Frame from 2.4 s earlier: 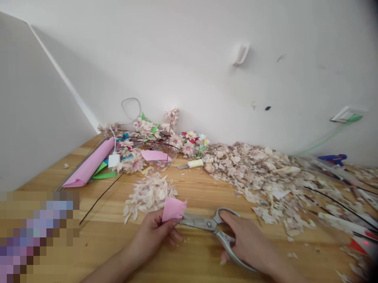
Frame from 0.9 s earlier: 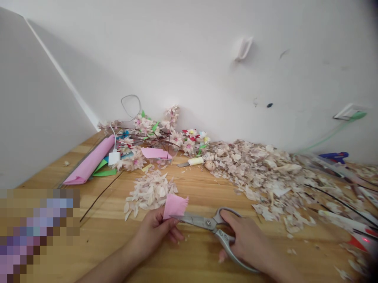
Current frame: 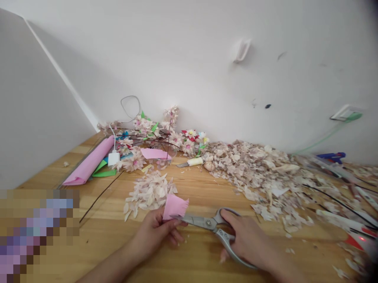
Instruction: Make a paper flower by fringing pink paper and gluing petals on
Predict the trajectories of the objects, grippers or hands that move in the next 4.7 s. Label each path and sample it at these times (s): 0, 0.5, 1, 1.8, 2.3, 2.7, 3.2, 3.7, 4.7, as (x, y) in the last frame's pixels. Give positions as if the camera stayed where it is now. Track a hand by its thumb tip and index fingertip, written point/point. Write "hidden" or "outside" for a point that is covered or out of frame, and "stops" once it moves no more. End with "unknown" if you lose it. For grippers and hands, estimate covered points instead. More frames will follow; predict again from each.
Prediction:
right hand: (217, 250)/(223, 230) (216, 250)/(219, 228) (215, 248)/(221, 230) (215, 249)/(218, 226) (214, 255)/(220, 230) (215, 252)/(220, 229) (216, 253)/(221, 230) (219, 262)/(220, 230) (215, 248)/(220, 230)

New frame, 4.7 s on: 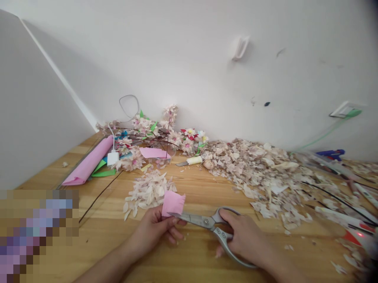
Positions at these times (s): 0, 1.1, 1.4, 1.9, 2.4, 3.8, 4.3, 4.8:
left hand: (182, 217)/(182, 220) (181, 215)/(179, 216) (181, 216)/(180, 215) (181, 215)/(179, 215) (180, 213)/(178, 214) stops
right hand: (215, 245)/(219, 227) (215, 249)/(218, 227) (214, 246)/(219, 228) (214, 246)/(219, 227) (213, 243)/(217, 224) (216, 243)/(217, 219) (215, 244)/(218, 225) (214, 243)/(220, 226)

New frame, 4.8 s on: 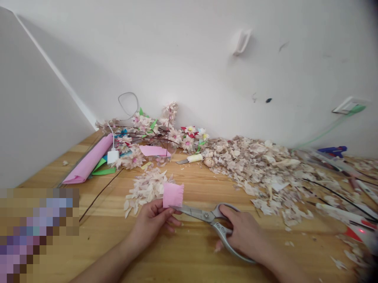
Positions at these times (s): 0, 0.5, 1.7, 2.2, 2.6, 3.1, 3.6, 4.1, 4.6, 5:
small folded pink paper: (173, 195) (174, 193) (173, 192) (174, 193) (174, 193) (173, 192) (172, 191) (172, 191) (177, 197) (182, 203)
silver scissors: (210, 217) (211, 215) (210, 215) (209, 215) (210, 216) (210, 216) (213, 213) (217, 198) (217, 192) (214, 183)
left hand: (179, 208)/(178, 209) (179, 208)/(179, 208) (176, 206)/(177, 208) (177, 207)/(177, 209) (176, 207)/(177, 209) (177, 206)/(177, 207) (177, 205)/(177, 206) (176, 204)/(175, 206) (179, 209)/(178, 213) (181, 216)/(181, 223)
right hand: (214, 240)/(220, 223) (216, 236)/(221, 221) (215, 239)/(219, 221) (215, 238)/(220, 223) (215, 237)/(221, 224) (217, 238)/(221, 225) (219, 234)/(223, 218) (230, 211)/(227, 200) (227, 202)/(225, 193) (224, 192)/(222, 184)

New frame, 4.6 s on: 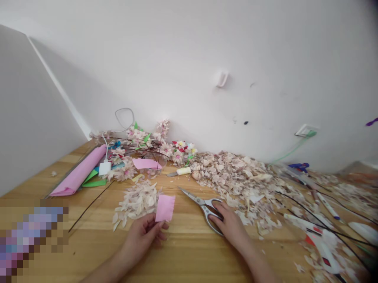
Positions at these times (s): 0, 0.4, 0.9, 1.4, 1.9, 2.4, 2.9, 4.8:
small folded pink paper: (165, 208) (169, 214) (169, 215) (183, 217) (183, 231) (183, 231) (182, 233) (183, 224)
silver scissors: (203, 204) (201, 195) (198, 191) stops
white hot glue gun: (312, 230) (312, 230) (312, 230) (312, 230) (312, 230) (312, 230) (312, 230) (257, 227)
left hand: (167, 220)/(166, 224) (168, 227)/(168, 234) (171, 228)/(168, 234) (183, 236)/(181, 245) (180, 247)/(185, 237) (180, 244)/(187, 239) (179, 239)/(184, 237) (176, 237)/(183, 231)
right hand: (211, 213)/(209, 205) (209, 204)/(207, 196) (207, 197)/(202, 189) (183, 213)/(183, 204) (184, 223)/(181, 210) (183, 223)/(180, 212) (183, 224)/(178, 214) (251, 231)/(250, 241)

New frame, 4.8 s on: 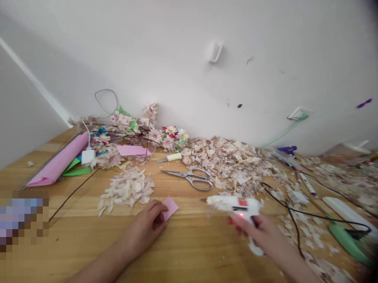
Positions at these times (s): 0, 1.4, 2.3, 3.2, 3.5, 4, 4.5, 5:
white hot glue gun: (239, 207) (190, 207) (191, 204) (193, 205) (189, 206) (197, 207) (194, 210) (197, 205)
left hand: (162, 219)/(169, 214) (141, 228)/(164, 222) stops
right hand: (233, 211)/(231, 219) (188, 214)/(190, 219) (189, 210)/(192, 216) (191, 211)/(194, 216) (187, 213)/(188, 215) (194, 214)/(196, 217) (193, 217)/(194, 218) (193, 211)/(194, 214)

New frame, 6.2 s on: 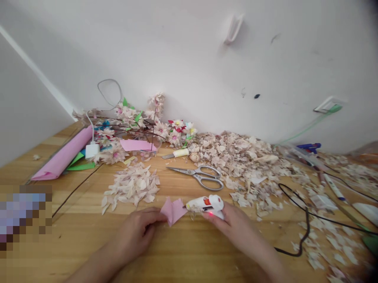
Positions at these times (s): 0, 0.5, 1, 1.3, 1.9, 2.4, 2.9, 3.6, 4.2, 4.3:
white hot glue gun: (208, 204) (214, 203) (219, 202) (233, 204) stops
left hand: (149, 227)/(172, 223) (148, 227)/(171, 222) (150, 227)/(171, 223) (152, 224)/(171, 221) (166, 233)/(179, 222) (162, 235)/(181, 223) (168, 248)/(177, 226) (173, 259)/(185, 220) (175, 273)/(187, 223) (175, 272)/(187, 223)

